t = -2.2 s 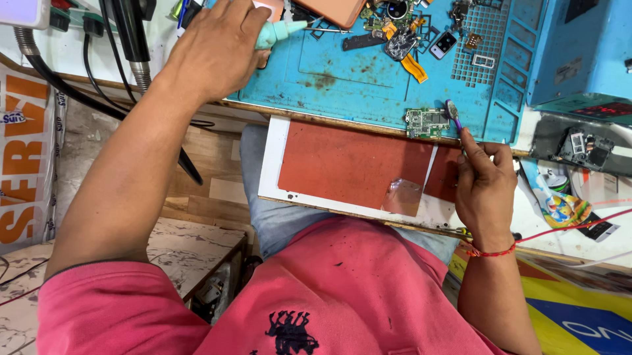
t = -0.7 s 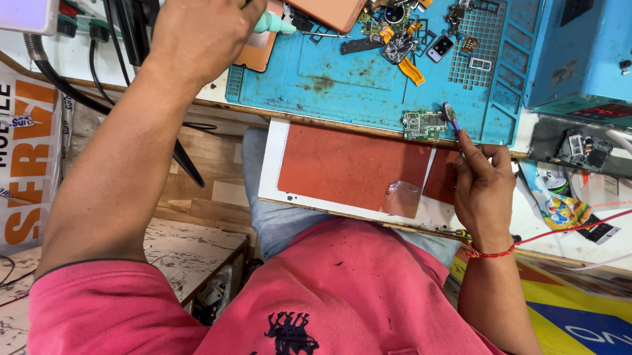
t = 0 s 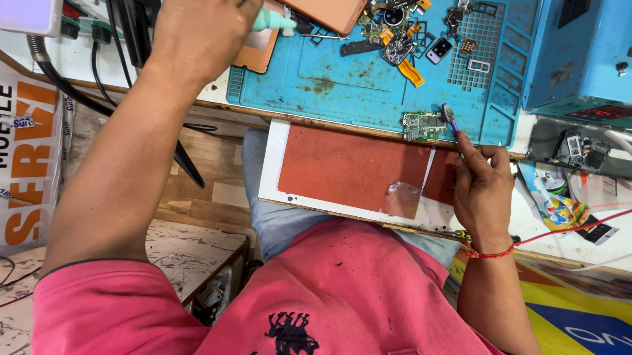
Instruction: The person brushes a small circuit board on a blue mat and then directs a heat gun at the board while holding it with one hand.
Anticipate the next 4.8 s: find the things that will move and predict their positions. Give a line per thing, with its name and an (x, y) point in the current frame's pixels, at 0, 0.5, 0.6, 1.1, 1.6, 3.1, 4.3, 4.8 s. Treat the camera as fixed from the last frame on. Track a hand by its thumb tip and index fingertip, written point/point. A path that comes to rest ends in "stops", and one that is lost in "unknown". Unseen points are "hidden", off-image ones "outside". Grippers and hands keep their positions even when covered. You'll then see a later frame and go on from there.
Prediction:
purple toothbrush: (454, 127) (456, 127) (455, 127) (456, 131) (452, 126) (433, 138) stops
right hand: (461, 162)/(461, 134) (461, 161)/(462, 134) (461, 162)/(461, 135) (463, 164)/(463, 137) (461, 168)/(458, 137) (447, 176)/(439, 142) (449, 177)/(440, 146) (442, 175)/(439, 144)

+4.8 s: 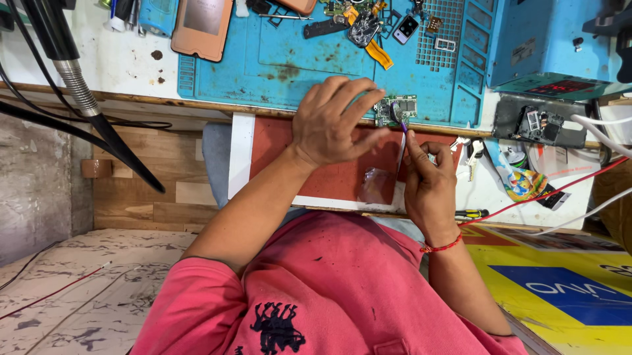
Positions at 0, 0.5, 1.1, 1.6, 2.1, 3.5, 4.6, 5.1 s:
purple toothbrush: (404, 126) (392, 129) (410, 113) (404, 123) (384, 136) (397, 124) (401, 127) (405, 125)
left hand: (389, 123)/(377, 90) (387, 126)/(379, 93) (386, 126)/(377, 95) (383, 127)/(377, 94) (382, 125)/(376, 93) (379, 128)/(374, 95) stops
right hand: (415, 161)/(409, 130) (414, 164)/(402, 134) (417, 158)/(410, 125) (418, 163)/(410, 130) (404, 175)/(400, 135) (415, 160)/(405, 130) (411, 166)/(404, 133) (414, 168)/(407, 135)

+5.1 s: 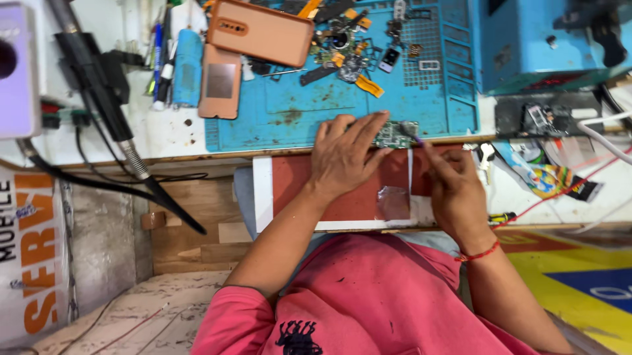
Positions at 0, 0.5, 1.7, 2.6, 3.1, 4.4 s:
purple toothbrush: (418, 140) (409, 147) (392, 149) (419, 129) (410, 141) (415, 141)
left hand: (389, 151)/(386, 111) (388, 153)/(385, 113) (387, 147)/(378, 111) (386, 146)/(371, 125) (388, 145)/(376, 120) (388, 146)/(374, 121)
right hand: (435, 179)/(421, 149) (430, 183)/(412, 155) (425, 179)/(405, 150) (434, 164)/(424, 134) (429, 174)/(416, 144) (427, 173)/(417, 143)

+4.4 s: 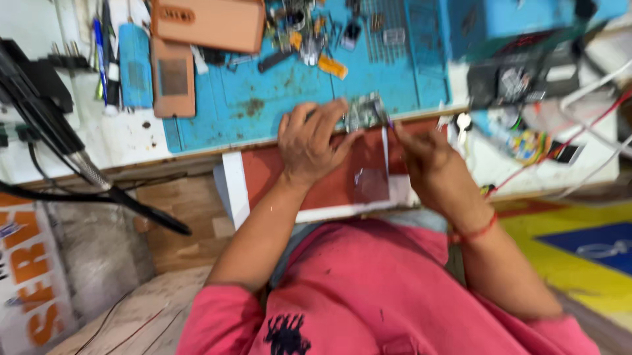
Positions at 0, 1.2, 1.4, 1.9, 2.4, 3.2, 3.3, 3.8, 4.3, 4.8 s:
purple toothbrush: (389, 122) (371, 129) (369, 132) (375, 130) (365, 134) (366, 121) (379, 107) (385, 110) stops
right hand: (405, 154)/(391, 125) (406, 158)/(384, 128) (402, 156)/(379, 127) (410, 156)/(386, 124) (401, 158)/(378, 131) (392, 150)/(373, 126) (402, 138)/(383, 112) (406, 144)/(386, 118) (412, 145)/(390, 117) (410, 148)/(387, 119)

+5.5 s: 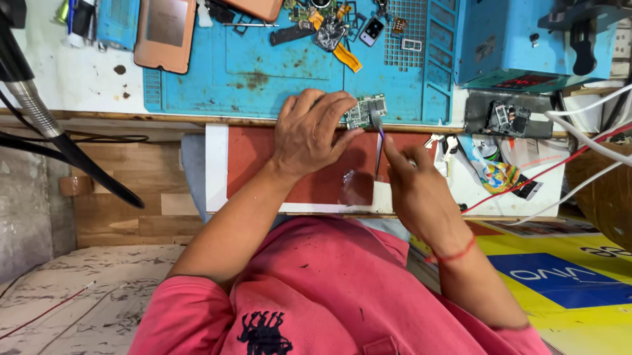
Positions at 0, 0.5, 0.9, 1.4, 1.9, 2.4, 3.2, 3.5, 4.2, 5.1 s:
purple toothbrush: (382, 133) (390, 115) (388, 97) (376, 129) (378, 125) (377, 128) (377, 121) (361, 127) (372, 110) (355, 120)
left hand: (363, 130)/(353, 98) (362, 125)/(352, 94) (361, 123)/(351, 93) (360, 124)/(348, 94) (360, 131)/(348, 98) (358, 132)/(351, 100) (355, 129)/(349, 97) (355, 128)/(348, 96) (355, 129)/(347, 97) (350, 122)/(341, 94)
right hand: (391, 166)/(384, 134) (398, 148)/(396, 119) (396, 135)/(397, 106) (395, 154)/(386, 122) (398, 153)/(387, 123) (396, 153)/(384, 125) (393, 151)/(383, 119) (384, 151)/(373, 123) (385, 146)/(375, 115) (380, 150)/(365, 115)

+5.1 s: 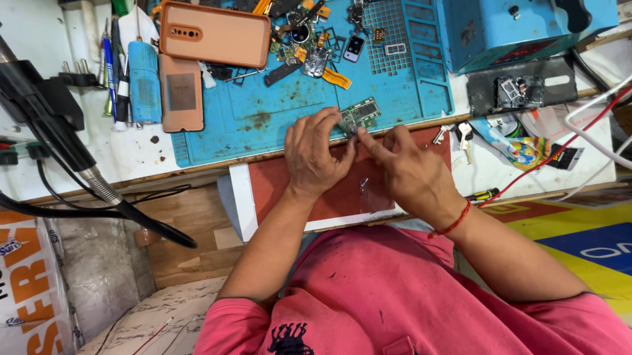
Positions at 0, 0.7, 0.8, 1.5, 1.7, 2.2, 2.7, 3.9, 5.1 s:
purple toothbrush: (357, 130) (363, 121) (363, 122) (357, 132) (351, 141) (383, 129) (383, 139) (380, 130) (361, 131)
small green circuit board: (358, 115) (356, 115) (355, 114) (356, 113) (353, 113) (360, 96) (344, 77) (367, 110) (363, 110)
left hand: (352, 134)/(336, 112) (326, 125)/(336, 117) (327, 126)/(335, 118) (348, 134)/(341, 130) (344, 131)/(335, 108) (354, 134)/(343, 114) (352, 116)/(333, 96) (363, 133)/(354, 101) (358, 128)/(346, 103)
right hand: (388, 152)/(365, 124) (390, 152)/(367, 124) (389, 152)/(367, 124) (380, 166)/(361, 132) (369, 183)/(356, 140) (413, 156)/(390, 129) (415, 170)/(389, 139) (409, 159)/(387, 127) (396, 155)/(370, 130)

